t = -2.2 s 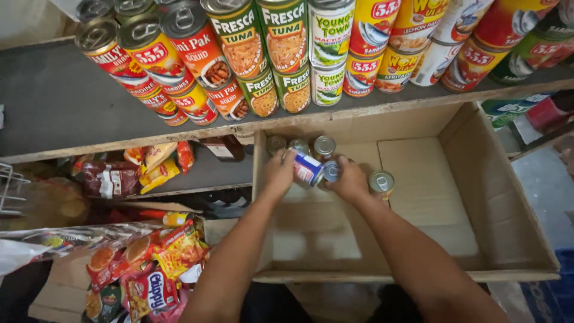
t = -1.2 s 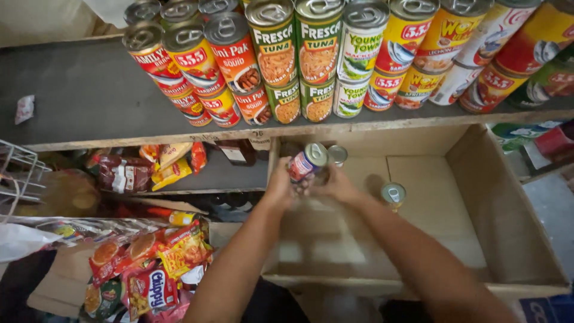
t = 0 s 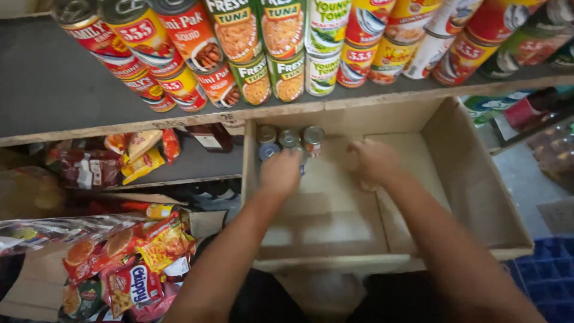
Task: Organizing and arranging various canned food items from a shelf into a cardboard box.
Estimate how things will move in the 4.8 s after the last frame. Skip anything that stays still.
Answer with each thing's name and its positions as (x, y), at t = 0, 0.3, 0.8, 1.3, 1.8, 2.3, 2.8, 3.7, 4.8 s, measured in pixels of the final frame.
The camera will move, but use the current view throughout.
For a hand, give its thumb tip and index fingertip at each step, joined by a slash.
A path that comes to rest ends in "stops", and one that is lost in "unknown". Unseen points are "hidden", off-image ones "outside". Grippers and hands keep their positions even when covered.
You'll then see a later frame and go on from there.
yellow labelled can with silver lid: (369, 180) (369, 178) (337, 175) (299, 179) (291, 177) (289, 176) (291, 172) (284, 175) (284, 175)
orange-red labelled can: (313, 140) (313, 140) (313, 140) (313, 140) (317, 142) (332, 140) (329, 138) hidden (310, 139)
green Fresca tuna can: (237, 27) (237, 27) (237, 27) (237, 27) (237, 27) (237, 27) (237, 27) (237, 27) outside
left hand: (294, 164)/(294, 159) (322, 177)/(323, 171) (319, 193)/(318, 177) (294, 185)/(290, 171) (293, 183)/(281, 166) (291, 179)/(280, 164) (295, 178)/(282, 160) (295, 143)/(288, 138) (246, 12)/outside
right hand: (350, 170)/(347, 151) (368, 191)/(365, 162) (335, 183)/(340, 161) (301, 193)/(312, 165) (316, 153)/(315, 130) (336, 150)/(348, 138) (326, 151)/(330, 133) (312, 129)/(313, 118) (279, 7)/outside

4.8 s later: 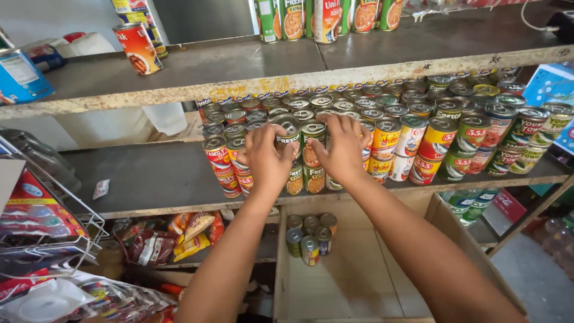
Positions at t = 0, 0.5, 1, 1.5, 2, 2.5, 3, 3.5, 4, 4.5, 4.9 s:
green Fresca tuna can: (286, 137) (331, 203) (333, 262) (330, 257) (329, 254) (350, 221) stops
green Fresca tuna can: (313, 142) (313, 142) (313, 142) (313, 142) (313, 142) (312, 148) (332, 153) (365, 249) (367, 255) stops
left hand: (294, 146)/(283, 135) (336, 213)/(323, 201) (330, 268)/(327, 262) (332, 269)/(325, 249) (329, 260)/(328, 247) (323, 162)/(313, 135) (343, 169)/(330, 149) (345, 242)/(338, 228) (338, 254)/(343, 247) (351, 229)/(353, 224) (348, 240)/(349, 234)
right hand: (311, 143)/(320, 119) (332, 227)/(338, 180) (334, 276)/(332, 248) (331, 262)/(334, 241) (332, 261)/(338, 239) (337, 180)/(338, 162) (339, 182)/(352, 147) (360, 257)/(363, 230) (364, 263)/(368, 245) (365, 266)/(373, 245) (360, 264)/(370, 244)

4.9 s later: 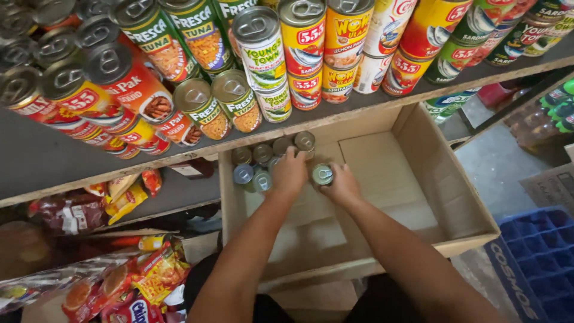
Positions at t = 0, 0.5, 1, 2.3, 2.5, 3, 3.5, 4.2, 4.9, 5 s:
green Fresca tuna can: (323, 176) (305, 167) (304, 166) (310, 167) stops
white Young's Town mackerel can: (261, 49) (261, 49) (261, 49) (312, 111) (321, 121) (339, 147) (327, 180) (334, 171) (311, 179) (312, 176)
white Young's Town mackerel can: (274, 101) (274, 101) (274, 101) (274, 97) (273, 91) (282, 101) (294, 188) (300, 159) stops
left hand: (304, 164)/(304, 157) (290, 191)/(293, 178) (289, 168)/(290, 157) (272, 93)/(263, 73) (274, 106)/(270, 81) (286, 124)/(285, 111) (288, 189)/(293, 183) (299, 166)/(302, 160) (297, 175)/(299, 161) (297, 172)/(299, 162)
right hand: (318, 188)/(328, 164) (308, 179)/(314, 162) (302, 181)/(305, 160) (297, 135)/(323, 87) (306, 142)/(335, 99) (329, 163)/(344, 129) (326, 192)/(331, 165) (336, 182)/(342, 160) (312, 190)/(314, 170) (312, 189)/(317, 168)

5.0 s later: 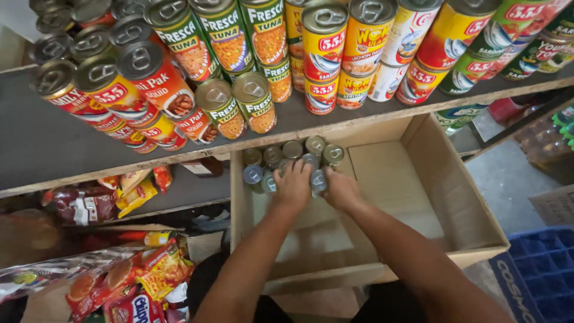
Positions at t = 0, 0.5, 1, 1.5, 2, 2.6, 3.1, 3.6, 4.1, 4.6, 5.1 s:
white Young's Town mackerel can: (319, 182) (333, 169) (316, 167) stops
green Fresca tuna can: (222, 109) (222, 109) (222, 109) (219, 110) (246, 143) (331, 187) (345, 176) (360, 163) (349, 158) (347, 162) (346, 165)
green Fresca tuna can: (256, 103) (256, 103) (256, 103) (258, 102) (286, 121) (351, 173) (365, 150) (380, 150) (360, 169) (358, 158) (356, 145)
left hand: (305, 177)/(308, 167) (305, 190)/(311, 170) (289, 177)/(288, 161) (241, 139)/(220, 109) (260, 155)/(249, 153) (336, 199)/(328, 165) (346, 189)/(345, 162) (354, 176)/(361, 148) (343, 170)/(348, 161) (306, 167)/(303, 153) (213, 138)/(164, 124)
right hand: (320, 195)/(326, 174) (334, 180)/(342, 163) (313, 168)/(317, 153) (250, 130)/(257, 91) (274, 147)/(292, 133) (349, 183)/(361, 158) (362, 164)/(373, 140) (379, 162)/(383, 147) (359, 184)/(357, 176) (320, 178)/(318, 172) (179, 129)/(191, 72)

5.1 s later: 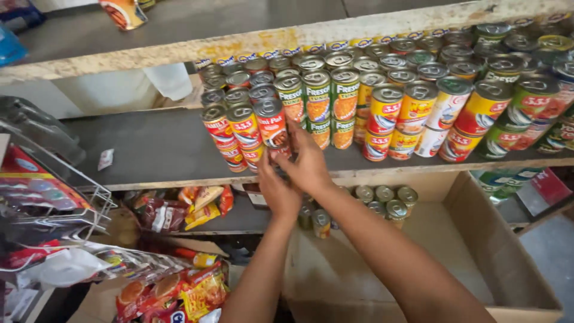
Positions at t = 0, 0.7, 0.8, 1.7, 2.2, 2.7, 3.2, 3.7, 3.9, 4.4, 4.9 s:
orange Uni Pak squid can: (273, 125) (301, 139) (310, 142) (423, 212) (430, 204) (420, 199) stops
orange Uni Pak squid can: (281, 159) (287, 157) (292, 158) (386, 212) (397, 238) (409, 220) (434, 208) (442, 203) (442, 199) stops
left hand: (295, 163)/(265, 149) (294, 162)/(275, 151) (299, 163)/(278, 147) (399, 223)/(383, 193) (406, 246)/(401, 219) (418, 227)/(408, 204) (410, 228)/(412, 202) (396, 233)/(408, 219) (395, 243)/(409, 221) (395, 196)/(396, 183) (384, 136)/(358, 113)
right hand: (275, 153)/(292, 117) (289, 161)/(306, 143) (298, 165)/(314, 146) (414, 230)/(415, 215) (424, 218)/(437, 205) (427, 232)/(416, 217) (442, 224)/(439, 206) (442, 216)/(454, 207) (436, 211)/(448, 206) (407, 183)/(414, 187) (384, 136)/(395, 102)

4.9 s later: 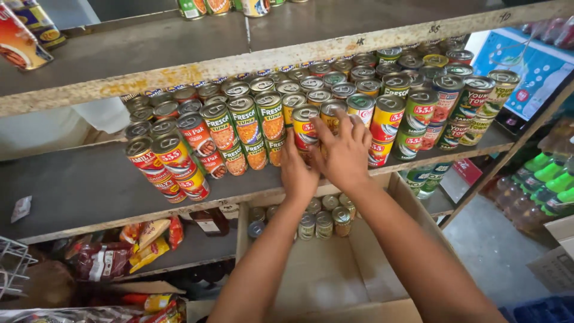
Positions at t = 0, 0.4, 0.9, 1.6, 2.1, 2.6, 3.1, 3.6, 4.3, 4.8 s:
yellow and red 555 sardines can: (306, 128) (309, 140) (343, 156) (387, 209) (397, 196) (401, 189) (373, 216) stops
yellow and red 555 sardines can: (307, 159) (307, 160) (312, 178) (353, 241) (372, 219) (374, 210) (377, 208) hidden hidden hidden
yellow Wow Ulam can: (333, 115) (333, 115) (333, 115) (333, 115) (333, 115) (333, 115) (333, 115) (333, 115) (334, 125) (350, 139)
left hand: (315, 148)/(289, 129) (314, 151)/(293, 135) (321, 181)/(301, 155) (359, 251)/(351, 225) (369, 227)/(368, 208) (369, 209)/(369, 204) (371, 207)/(371, 203) (362, 204)/(360, 193) (337, 157)/(318, 136) (343, 168)/(322, 142)
right hand: (312, 149)/(315, 118) (310, 154)/(322, 140) (349, 163)/(369, 152) (390, 220)/(394, 214) (392, 215)/(396, 209) (395, 215)/(397, 207) (391, 227)/(391, 221) (370, 215)/(376, 214) (333, 144)/(341, 116) (345, 151)/(370, 136)

